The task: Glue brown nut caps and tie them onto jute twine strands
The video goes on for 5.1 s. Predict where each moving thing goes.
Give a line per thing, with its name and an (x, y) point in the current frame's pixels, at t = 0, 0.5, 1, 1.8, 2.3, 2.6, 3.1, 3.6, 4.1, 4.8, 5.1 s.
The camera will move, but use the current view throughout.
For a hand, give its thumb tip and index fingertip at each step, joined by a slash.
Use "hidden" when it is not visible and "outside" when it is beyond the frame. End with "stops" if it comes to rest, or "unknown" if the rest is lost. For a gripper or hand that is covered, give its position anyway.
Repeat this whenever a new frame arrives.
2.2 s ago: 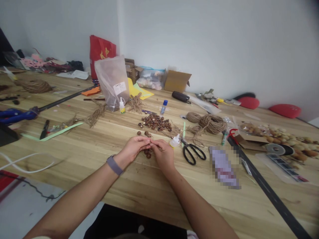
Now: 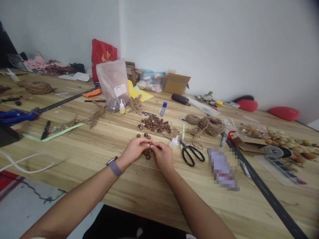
jute twine bunch with nut caps: (148, 149) (147, 149) (147, 150) (146, 148) (146, 146) (149, 150) (146, 145) (146, 142) (143, 144) (142, 141) (143, 141)
left hand: (151, 146)/(153, 143) (149, 145)/(152, 141) (150, 146)/(153, 143) (142, 141)/(146, 138) (139, 140)/(143, 138) (150, 144)/(152, 144) (146, 146)/(149, 146) (155, 146)/(154, 149) (145, 146)/(146, 151) (146, 147)/(148, 148) (148, 147)/(149, 151)
right hand: (152, 145)/(149, 144) (151, 145)/(149, 141) (152, 145)/(149, 143) (155, 149)/(150, 147) (159, 147)/(157, 148) (159, 150)/(158, 152) (156, 148)/(155, 148) (157, 148)/(156, 150) (160, 150)/(158, 150) (155, 149)/(153, 151) (154, 150)/(153, 151)

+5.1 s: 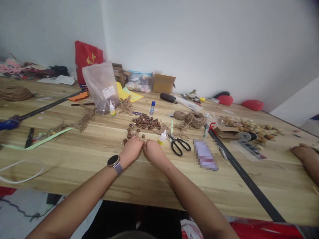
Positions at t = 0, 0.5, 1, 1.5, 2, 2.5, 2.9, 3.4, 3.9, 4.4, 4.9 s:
black scissors: (177, 143) (177, 143) (177, 143) (177, 143) (177, 143) (177, 143) (177, 143) (176, 144) (180, 141) (157, 147) (158, 148)
jute twine bunch with nut caps: (133, 136) (132, 134) (133, 129) stops
round brown nut cap: hidden hidden (159, 122) (164, 118) (171, 118) (165, 133) (161, 145) (155, 159) stops
dark brown nut cap: hidden hidden hidden hidden hidden hidden hidden (150, 130) (150, 137) stops
left hand: (140, 144)/(142, 148) (142, 147)/(145, 150) (143, 148)/(145, 151) (143, 147)/(146, 149) (141, 142)/(144, 143) (148, 128)/(151, 129) (150, 128)/(151, 130) (148, 131)/(151, 130) (149, 139)/(150, 135) (150, 140)/(147, 137) (152, 142)/(152, 138)
right hand: (146, 145)/(145, 147) (174, 127)/(172, 131) (156, 122)/(157, 121) (165, 116)/(162, 116) (174, 116)/(172, 116) (157, 149)/(152, 145) (154, 149)/(152, 151) (178, 148)/(179, 143) (170, 138)/(174, 132) (154, 150)/(157, 143) (152, 151)/(158, 144)

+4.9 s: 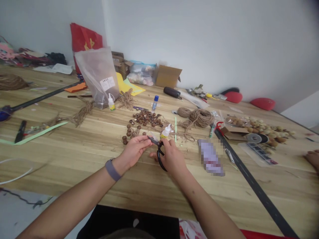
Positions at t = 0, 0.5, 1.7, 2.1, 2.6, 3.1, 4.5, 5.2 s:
dark brown nut cap: (150, 137) (151, 139) (151, 138) (151, 140) (149, 139) (148, 139) (150, 143) (150, 146)
left hand: (153, 142)/(154, 138) (154, 144)/(152, 141) (154, 142)/(152, 142) (155, 143)/(154, 143) (154, 141)/(153, 144) (152, 139)/(152, 142) (153, 145)/(149, 152) (154, 148)/(151, 154)

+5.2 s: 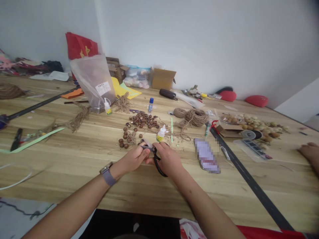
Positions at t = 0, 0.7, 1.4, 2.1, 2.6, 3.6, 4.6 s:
left hand: (149, 149)/(147, 155) (151, 150)/(143, 161) (149, 147)/(145, 156) (148, 146)/(145, 155) (148, 147)/(148, 154) (148, 147)/(146, 155) (148, 148)/(146, 155)

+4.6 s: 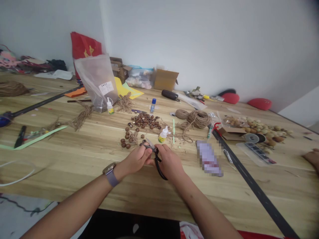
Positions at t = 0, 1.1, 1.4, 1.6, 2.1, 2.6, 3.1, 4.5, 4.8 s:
right hand: (150, 157)/(154, 150) (150, 157)/(155, 153) (151, 156)/(155, 154) (151, 155)/(154, 149) (147, 160)/(147, 151) (149, 158)/(152, 149) (150, 156)/(154, 156) (150, 160)/(153, 148) (151, 159)/(153, 150)

